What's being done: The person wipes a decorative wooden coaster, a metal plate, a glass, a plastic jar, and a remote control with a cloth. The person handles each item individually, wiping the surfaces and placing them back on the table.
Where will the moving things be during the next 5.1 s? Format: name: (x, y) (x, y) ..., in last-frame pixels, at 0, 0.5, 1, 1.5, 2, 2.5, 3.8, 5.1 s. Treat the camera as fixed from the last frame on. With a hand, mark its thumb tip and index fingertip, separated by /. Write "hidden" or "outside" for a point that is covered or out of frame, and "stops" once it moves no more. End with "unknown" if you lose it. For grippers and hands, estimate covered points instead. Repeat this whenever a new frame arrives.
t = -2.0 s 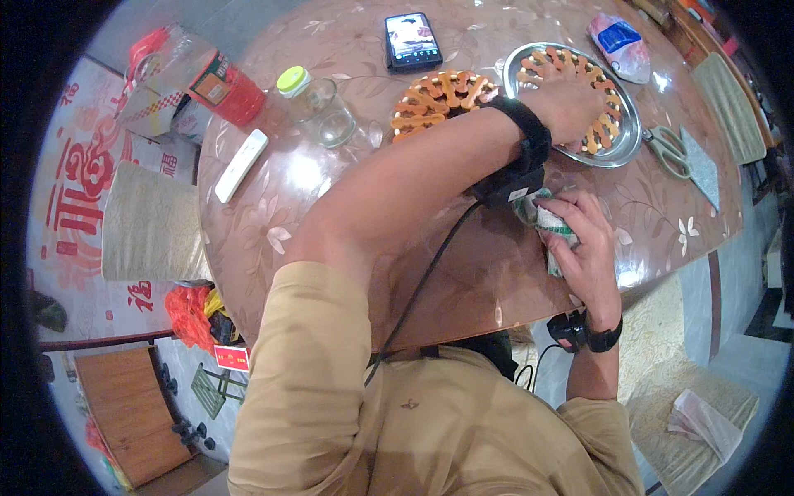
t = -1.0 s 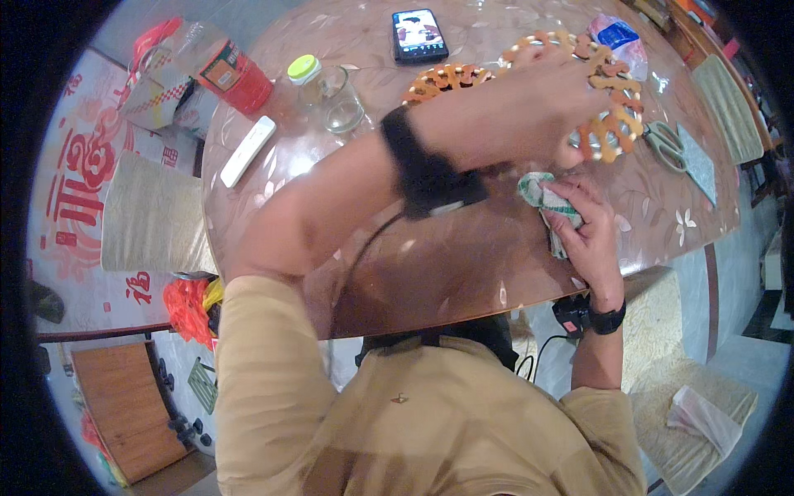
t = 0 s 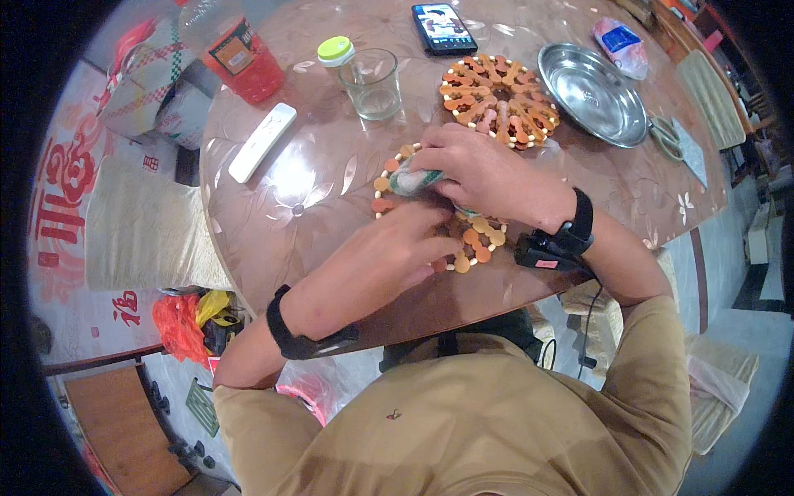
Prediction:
round wooden lattice coaster: (439, 208) (445, 206) (416, 205) (415, 210) (395, 199) (397, 200) (379, 202) (380, 201)
green and white cloth: (418, 177) (433, 160) (421, 175) (423, 183) (423, 195) (435, 163) (419, 218) (418, 234)
left hand: (429, 274)/(459, 247) (405, 245)/(418, 206) (396, 232)/(387, 202) (391, 228)/(380, 205) (391, 224)/(387, 201) (385, 240)/(390, 204) (362, 234)/(372, 208) (355, 214)/(367, 199)
right hand: (439, 184)/(418, 166) (463, 170)/(441, 150) (453, 190)/(424, 162) (456, 190)/(431, 172) (452, 202)/(428, 183) (462, 176)/(444, 159) (456, 216)/(426, 203) (453, 231)/(419, 220)

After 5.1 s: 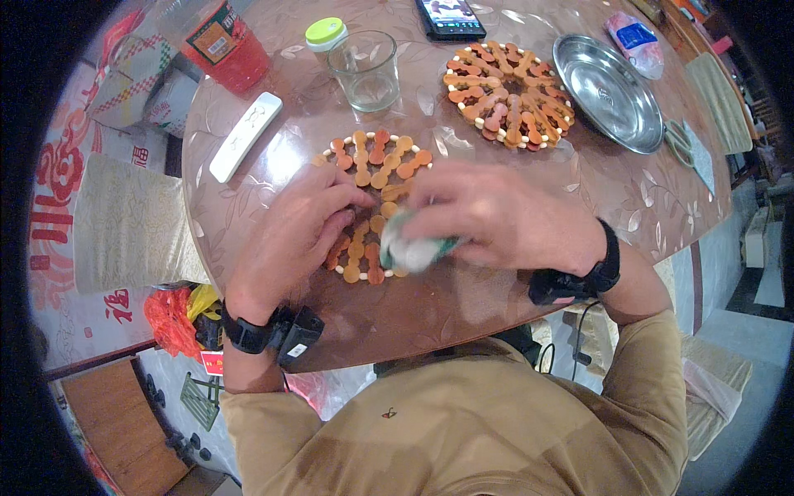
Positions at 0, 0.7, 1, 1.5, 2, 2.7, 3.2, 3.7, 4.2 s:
round wooden lattice coaster: (373, 203) (379, 209) (378, 209) (379, 208) (378, 208) (379, 218) (427, 301) (417, 206) (428, 215)
green and white cloth: (416, 244) (430, 179) (423, 199) (435, 169) (431, 161) (434, 150) (436, 142) (507, 66) (446, 147)
left hand: (346, 218)/(359, 201) (377, 249)/(372, 217) (376, 249)/(372, 219) (368, 236)/(370, 219) (370, 234)/(372, 216) (406, 338)/(430, 241) (411, 358)/(456, 328) (390, 200)/(392, 154) (395, 203)/(390, 137)
right hand: (455, 240)/(417, 229) (462, 191)/(433, 175) (459, 207)/(433, 190) (463, 188)/(435, 167) (466, 178)/(439, 157) (461, 169)/(438, 141) (466, 159)/(437, 129) (500, 89)/(491, 49) (473, 169)/(445, 141)

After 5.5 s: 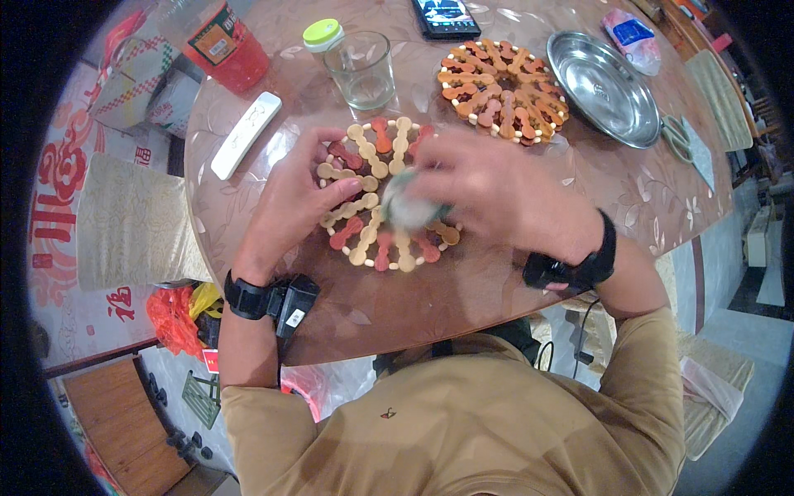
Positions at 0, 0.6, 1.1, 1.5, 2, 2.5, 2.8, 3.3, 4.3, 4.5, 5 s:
round wooden lattice coaster: (391, 193) (394, 193) (407, 185) (407, 193) (395, 201) (391, 202) (381, 208) (391, 202) (399, 195) (391, 196) (380, 201)
green and white cloth: (411, 202) (423, 239) (421, 217) (437, 195) (424, 224) (433, 217) (424, 222) (432, 194) (433, 130) (433, 128) (506, 69)
left hand: (358, 182)/(346, 138) (354, 185)/(337, 156) (370, 185)/(369, 145) (380, 211)/(377, 171) (382, 225)/(370, 196) (392, 225)/(373, 203) (392, 223)/(378, 203) (384, 209)/(373, 194) (400, 274)/(437, 218) (402, 270)/(447, 221) (351, 217)/(371, 145)
right hand: (447, 199)/(431, 196) (462, 216)/(435, 214) (451, 213)/(435, 206) (474, 203)/(446, 186) (460, 222)/(440, 211) (463, 204)/(441, 199) (462, 217)/(430, 203) (469, 195)/(440, 180) (456, 157)/(439, 118) (459, 159)/(440, 116) (506, 91)/(491, 44)

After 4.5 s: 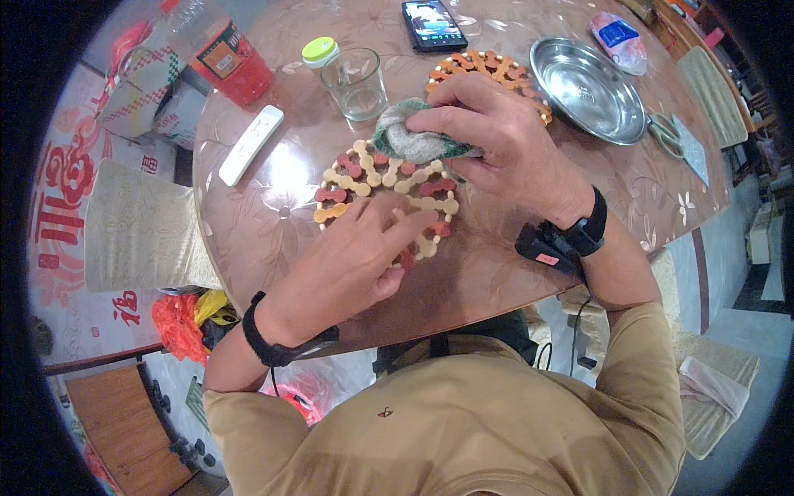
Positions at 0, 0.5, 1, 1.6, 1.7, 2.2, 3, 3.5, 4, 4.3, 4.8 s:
round wooden lattice coaster: (386, 201) (372, 217) (375, 233) (271, 240) (215, 230) (245, 242) (477, 99) (495, 98) stops
green and white cloth: (417, 134) (477, 76) (527, 58) (487, 181) (468, 184) (413, 236) (580, 194) (597, 195) (610, 195) (614, 195) (617, 195)
left hand: (394, 267)/(434, 220) (343, 214)/(360, 150) (385, 356)/(396, 279) (247, 316)/(229, 284) (197, 299)/(177, 266) (208, 273)/(194, 237) (439, 73)/(423, 56) (452, 76)/(440, 35) (546, 64)/(527, 52) (538, 64)/(524, 50) (566, 48)/(555, 25)
right hand: (443, 161)/(421, 122) (479, 96)/(460, 54) (520, 73)/(522, 39) (498, 190)/(491, 168) (479, 199)/(472, 183) (440, 248)/(425, 233) (579, 199)/(578, 176) (593, 196)/(593, 177) (615, 187)/(613, 169) (617, 189)/(615, 172) (626, 190)/(627, 171)

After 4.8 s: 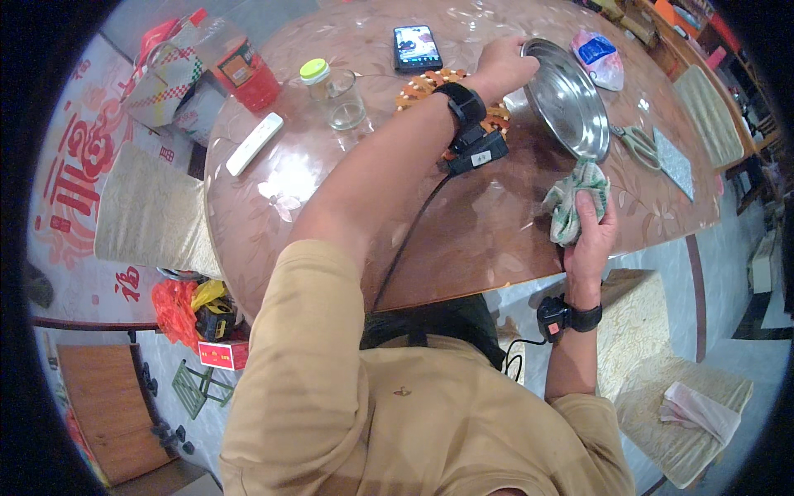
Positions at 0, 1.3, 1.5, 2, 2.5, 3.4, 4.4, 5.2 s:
green and white cloth: (576, 198) (316, 158) (299, 206) (323, 196) (309, 199) (322, 143) (322, 236) (307, 228)
round metal plate: (564, 100) (337, 187) (341, 188) (322, 179) (320, 177) (330, 187) (316, 177) (308, 172)
left hand: (533, 65)/(528, 45) (277, 170)/(281, 140) (276, 171)/(281, 142) (261, 165)/(263, 132) (257, 177)/(252, 143) (267, 186)/(265, 148) (253, 184)/(245, 148) (248, 183)/(238, 150)
right hand: (584, 193)/(587, 176) (332, 161)/(317, 147) (322, 210)/(303, 205) (347, 194)/(331, 190) (340, 203)/(315, 193) (353, 154)/(330, 135) (331, 206)/(315, 198) (332, 222)/(320, 219)

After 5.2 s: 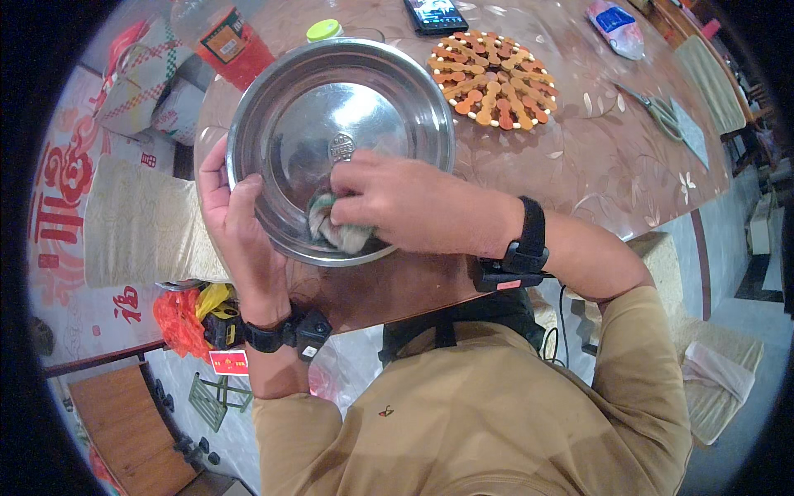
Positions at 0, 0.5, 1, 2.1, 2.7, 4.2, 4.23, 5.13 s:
green and white cloth: (340, 223) (368, 133) (359, 154) (514, 201) (347, 230) (665, 177) (665, 173) (615, 123)
round metal plate: (341, 153) (352, 150) (357, 161) (369, 181) (325, 180) (597, 50) (597, 50) (579, 48)
left hand: (254, 176)/(235, 137) (266, 174)/(246, 131) (274, 164)/(262, 128) (412, 257)/(426, 216) (316, 283)/(294, 214) (604, 79)/(615, 71) (602, 78)/(613, 71) (593, 89)/(606, 82)
right hand: (371, 212)/(355, 210) (395, 126)/(378, 117) (392, 161)/(362, 149) (523, 209)/(508, 164) (375, 211)/(331, 197) (667, 176)/(675, 154) (666, 173)/(672, 151) (627, 142)/(616, 115)

